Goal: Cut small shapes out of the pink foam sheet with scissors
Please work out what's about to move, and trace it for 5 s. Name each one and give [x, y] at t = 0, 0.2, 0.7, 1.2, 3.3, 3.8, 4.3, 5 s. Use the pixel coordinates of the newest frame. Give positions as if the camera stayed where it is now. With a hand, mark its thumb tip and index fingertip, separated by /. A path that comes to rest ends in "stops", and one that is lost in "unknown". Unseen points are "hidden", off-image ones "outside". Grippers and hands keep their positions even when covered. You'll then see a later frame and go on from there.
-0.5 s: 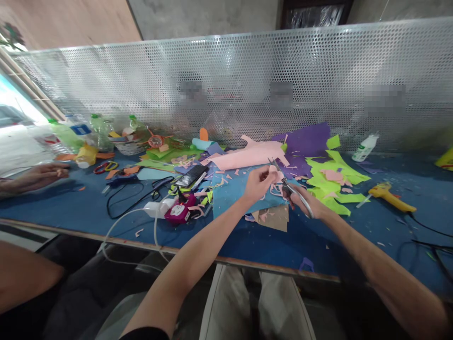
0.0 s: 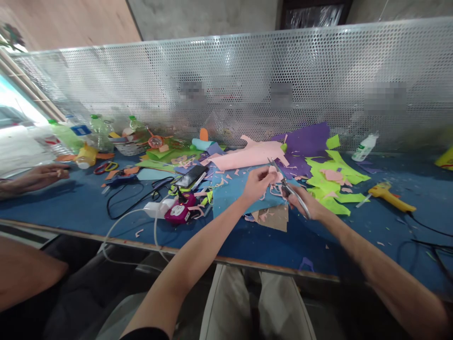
silver metal scissors: [287, 186] [287, 186] [286, 185] [286, 186] hidden hidden [289, 195] [284, 195]
small pink foam piece: [276, 175] [277, 175] [278, 176] [279, 178] [263, 161] [263, 170] [264, 177] [261, 180]
left hand: [275, 175]/[271, 183] [276, 175]/[271, 183] [277, 176]/[272, 184] [279, 177]/[272, 186] [268, 157]/[261, 162] [267, 172]/[264, 175] [267, 178]/[263, 179] [268, 177]/[268, 184]

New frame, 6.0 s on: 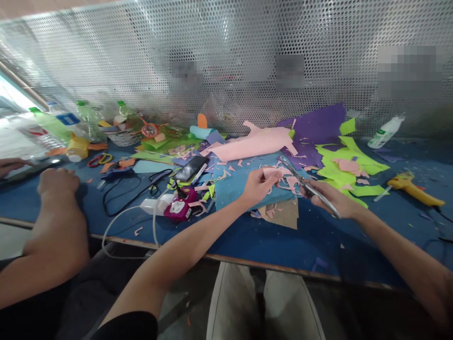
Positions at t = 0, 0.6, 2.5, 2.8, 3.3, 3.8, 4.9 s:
silver metal scissors: [304, 183] [300, 190] [299, 190] [304, 189] [304, 192] [300, 191] [306, 169]
small pink foam piece: [273, 173] [274, 176] [274, 175] [275, 176] [279, 179] [280, 179] [289, 189]
left hand: [283, 173]/[281, 183] [287, 177]/[282, 190] [284, 177]/[282, 189] [285, 177]/[283, 188] [289, 182]/[277, 194] [288, 183]/[281, 194] [298, 194]/[285, 207]
right hand: [312, 199]/[306, 197] [310, 204]/[307, 205] [309, 204]/[305, 207] [298, 197]/[313, 198] [304, 203]/[304, 202] [312, 202]/[306, 206] [296, 188]/[300, 185]

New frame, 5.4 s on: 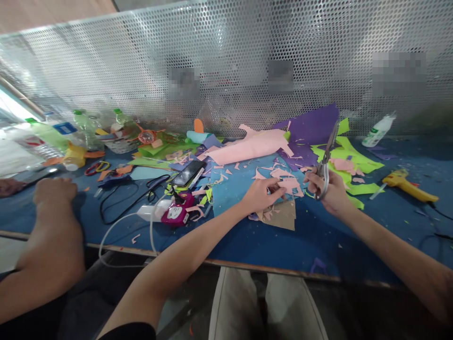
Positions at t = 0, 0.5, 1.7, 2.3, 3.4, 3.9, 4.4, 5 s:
silver metal scissors: [326, 161] [318, 163] [310, 177] [308, 185] [302, 194] stops
small pink foam piece: [287, 185] [265, 165] [286, 186] [274, 175] [272, 181] stops
left hand: [289, 190]/[281, 198] [271, 169]/[269, 172] [294, 194]/[285, 204] [281, 177]/[281, 192] [278, 182]/[274, 197] [279, 183]/[276, 197] stops
right hand: [309, 174]/[312, 176] [313, 171]/[308, 183] [293, 190]/[295, 193] [298, 195]/[312, 195] [294, 202]/[304, 203] stops

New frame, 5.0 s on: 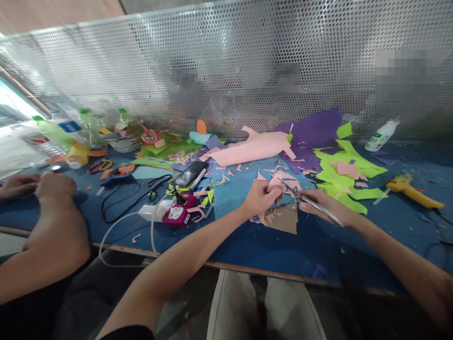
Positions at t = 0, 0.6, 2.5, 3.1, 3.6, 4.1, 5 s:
silver metal scissors: [302, 197] [305, 187] [298, 194] [302, 193] [299, 194] [305, 195] [306, 194]
left hand: [281, 189]/[280, 201] [281, 187]/[277, 201] [282, 182]/[281, 191] [283, 181]/[282, 184] [280, 184]/[281, 186] [286, 184]/[283, 191] [287, 186]/[284, 193]

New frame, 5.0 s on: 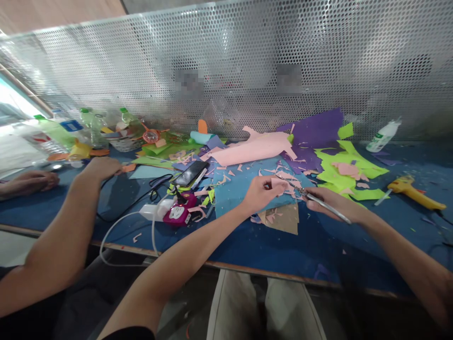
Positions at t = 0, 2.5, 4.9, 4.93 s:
small pink foam piece: [280, 184] [284, 188] [286, 192] [286, 192]

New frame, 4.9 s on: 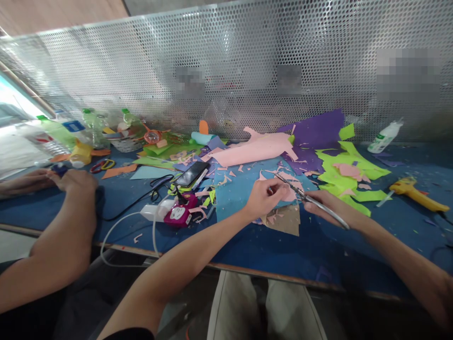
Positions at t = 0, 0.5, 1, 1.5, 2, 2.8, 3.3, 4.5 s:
silver metal scissors: [303, 195] [307, 193] [303, 195] [316, 187] [306, 190] [310, 200] [310, 200] [307, 188]
small pink foam piece: [287, 193] [288, 191] [288, 192] [282, 177] [287, 176] [293, 189] [291, 186] [279, 178]
left hand: [289, 187]/[286, 196] [288, 184]/[286, 195] [289, 185]/[286, 196] [279, 174]/[281, 180] [287, 179]/[279, 179] [292, 190]/[289, 194] [288, 185]/[284, 194] [276, 177]/[277, 180]
right hand: [302, 206]/[311, 210] [306, 204]/[309, 206] [303, 205]/[306, 209] [304, 191]/[318, 197] [311, 186]/[314, 185] [298, 191]/[301, 193] [304, 192]/[303, 195] [312, 197]/[313, 188]

